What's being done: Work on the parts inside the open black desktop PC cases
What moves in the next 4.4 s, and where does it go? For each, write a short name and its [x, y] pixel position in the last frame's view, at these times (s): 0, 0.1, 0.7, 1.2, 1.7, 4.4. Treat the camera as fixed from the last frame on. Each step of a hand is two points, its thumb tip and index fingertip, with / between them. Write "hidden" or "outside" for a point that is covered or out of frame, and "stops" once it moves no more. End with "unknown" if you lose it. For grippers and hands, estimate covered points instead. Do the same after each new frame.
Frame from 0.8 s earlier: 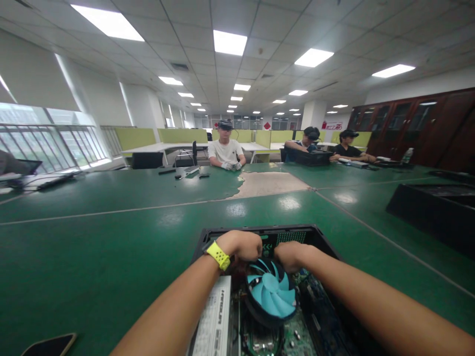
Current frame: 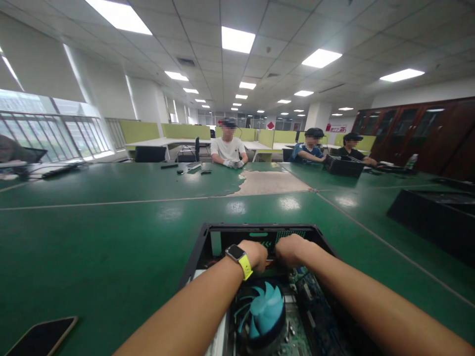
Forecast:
black PC case with teal fan: [263, 295] [263, 295] [263, 295] [263, 295] [263, 295] [215, 250]
left hand: [257, 278]/[259, 266] [259, 274]/[259, 264] [260, 276]/[263, 268] [260, 276]/[264, 268] [260, 279]/[264, 269] [189, 297]/[189, 276]
right hand: [290, 266]/[284, 262] [290, 265]/[284, 263] [288, 275]/[277, 264] [286, 283]/[278, 265] [286, 285]/[278, 266] [235, 283]/[244, 267]

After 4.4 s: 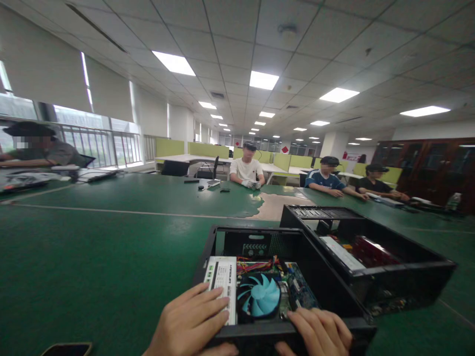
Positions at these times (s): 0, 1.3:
black PC case with teal fan: [271, 292] [253, 232]
left hand: [228, 346]/[230, 317] [232, 237]/[228, 228]
right hand: [284, 339]/[289, 317] [254, 239]/[257, 229]

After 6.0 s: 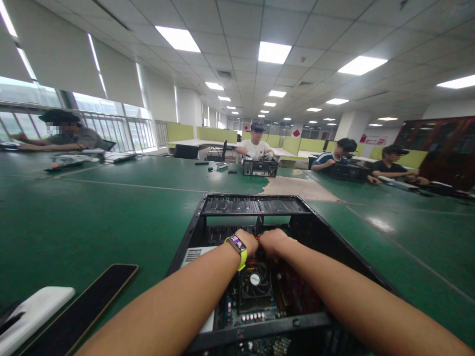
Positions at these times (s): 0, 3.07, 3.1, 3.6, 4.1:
large black PC case with drive bays: [263, 272] hidden hidden hidden [143, 202]
right hand: [269, 258]/[264, 248] [183, 226]/[179, 236] [177, 236]/[176, 247] unknown

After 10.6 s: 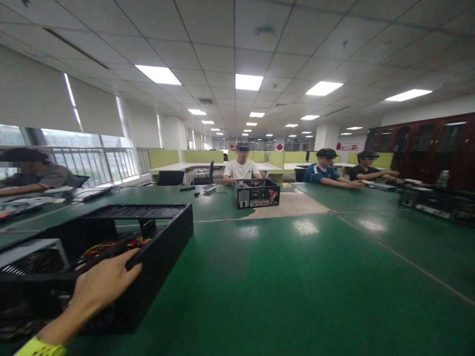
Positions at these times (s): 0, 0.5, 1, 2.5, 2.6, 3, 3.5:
large black PC case with drive bays: [100, 259] [150, 270] [219, 282] outside stops
left hand: [138, 259]/[140, 250] [239, 273]/[228, 258] [267, 327]/[262, 285] outside outside outside/[262, 355] outside/[263, 355]

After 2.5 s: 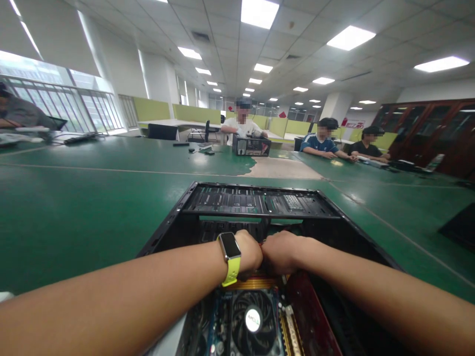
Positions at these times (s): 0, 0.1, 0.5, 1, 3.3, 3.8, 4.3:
large black PC case with drive bays: [260, 272] [260, 272] [260, 272] [260, 272] [260, 272] [250, 154] [247, 151]

